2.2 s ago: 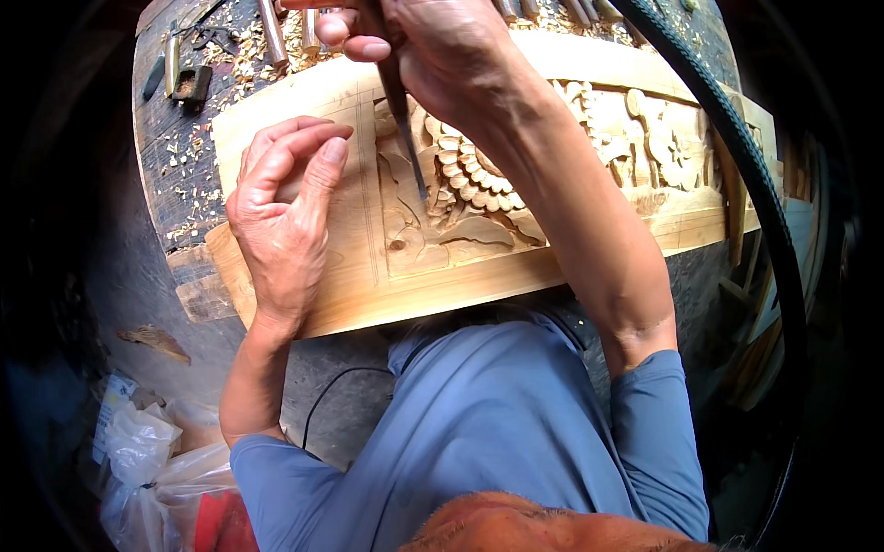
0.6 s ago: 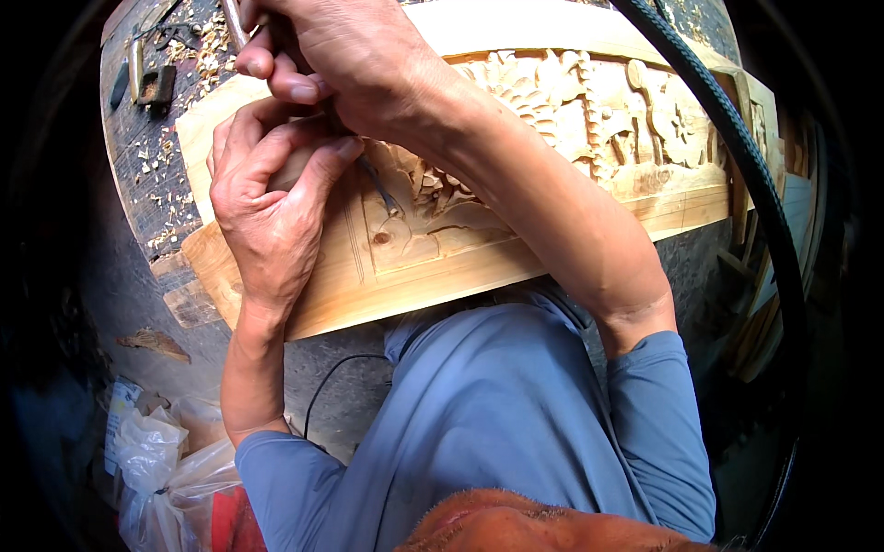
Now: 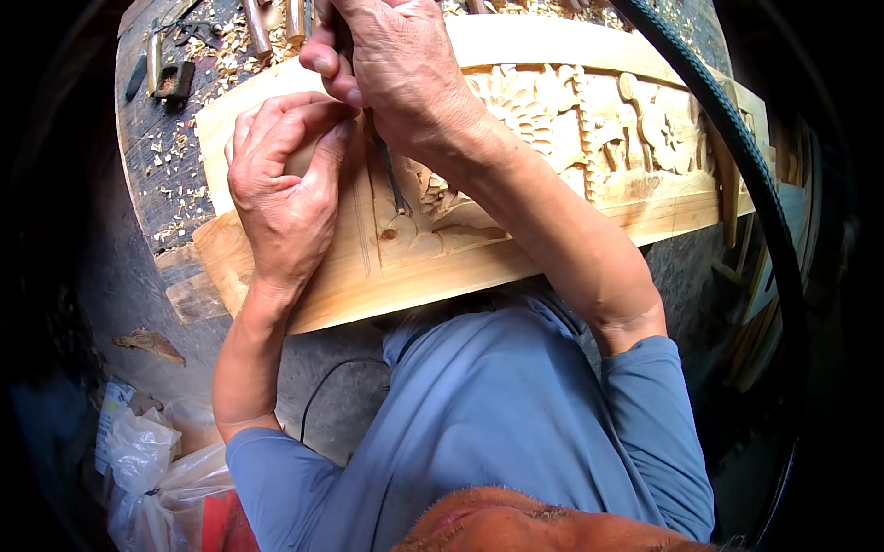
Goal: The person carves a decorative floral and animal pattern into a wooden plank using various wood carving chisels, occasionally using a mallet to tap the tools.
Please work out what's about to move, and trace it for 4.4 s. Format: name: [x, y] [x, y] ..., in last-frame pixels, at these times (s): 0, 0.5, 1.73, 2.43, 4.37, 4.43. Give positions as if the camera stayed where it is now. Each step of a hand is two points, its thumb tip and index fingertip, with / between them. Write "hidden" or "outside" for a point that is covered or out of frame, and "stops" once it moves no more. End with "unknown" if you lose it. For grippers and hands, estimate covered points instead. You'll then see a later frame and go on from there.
wood carving chisel with dark wooden handle: [369, 119] [365, 113] [347, 134] [382, 124] [349, 135] [349, 135]
left hand: [350, 131]/[348, 116] [367, 134]/[350, 116] [336, 138]/[330, 128] [329, 144]/[313, 162] [335, 141]/[320, 129] [338, 141]/[320, 130]
right hand: outside/[338, 36] outside/[302, 7] [241, 6]/[239, 64] outside/[316, 32] [238, 8]/[242, 63] [237, 10]/[242, 64]

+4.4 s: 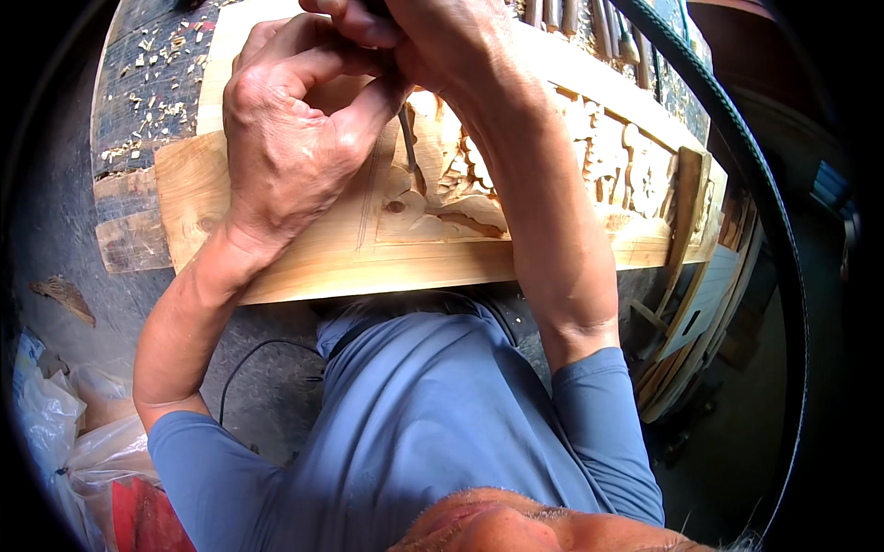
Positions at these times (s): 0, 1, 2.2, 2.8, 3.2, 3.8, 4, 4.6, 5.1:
wood carving chisel with dark wooden handle: [396, 88] [402, 91] [415, 72] [400, 78] [405, 85] [394, 86] [395, 85] [459, 68] [430, 74]
left hand: [377, 92]/[356, 75] [398, 109]/[376, 76] [396, 105]/[396, 83] [400, 98]/[382, 82] [400, 104]/[388, 94] [390, 96]/[373, 91] [390, 96]/[370, 93] [407, 86]/[378, 96] [398, 101]/[395, 89]

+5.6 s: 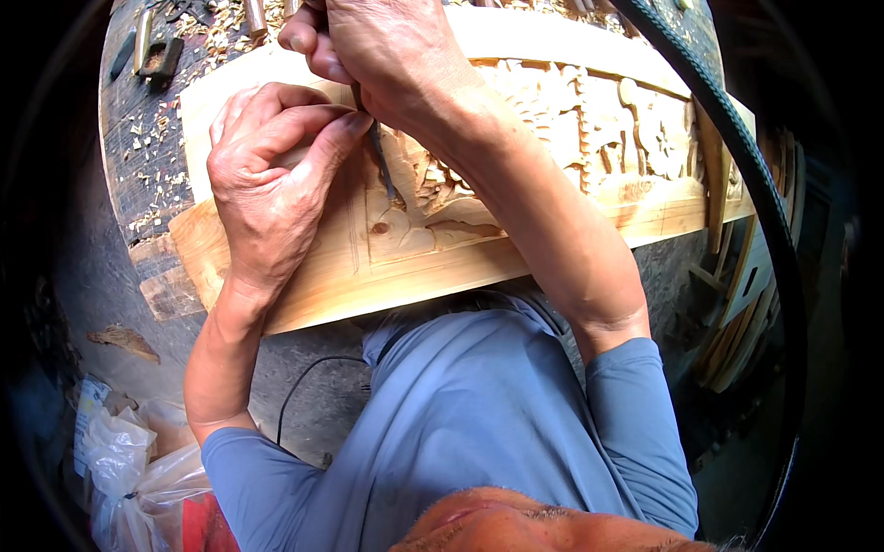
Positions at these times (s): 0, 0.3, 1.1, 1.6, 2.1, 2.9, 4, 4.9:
wood carving chisel with dark wooden handle: [360, 102] [363, 106] [353, 106] [342, 112] [402, 113] [501, 89] [360, 103] [390, 104]
left hand: [355, 127]/[347, 119] [357, 128]/[348, 126] [372, 134]/[358, 121] [347, 129]/[333, 128] [331, 118]/[313, 142] [326, 119]/[318, 139] [367, 139]/[342, 141] [342, 119]/[326, 131]
right hand: outside outside/[298, 1] outside/[296, 8] outside/[260, 38] outside outside outside outside

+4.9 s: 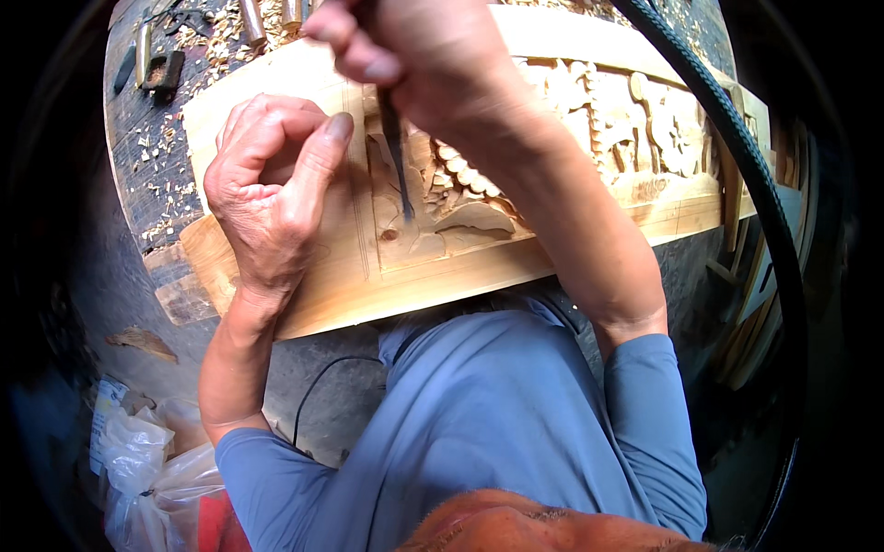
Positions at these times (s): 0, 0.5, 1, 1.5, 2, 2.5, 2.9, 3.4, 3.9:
wood carving chisel with dark wooden handle: [388, 113] [383, 103] [373, 109] [385, 108] [393, 100] [363, 123] [365, 116] [398, 129] [513, 82]
right hand: outside outside outside outside outside outside/[288, 3] outside/[297, 9] outside outside/[619, 3]

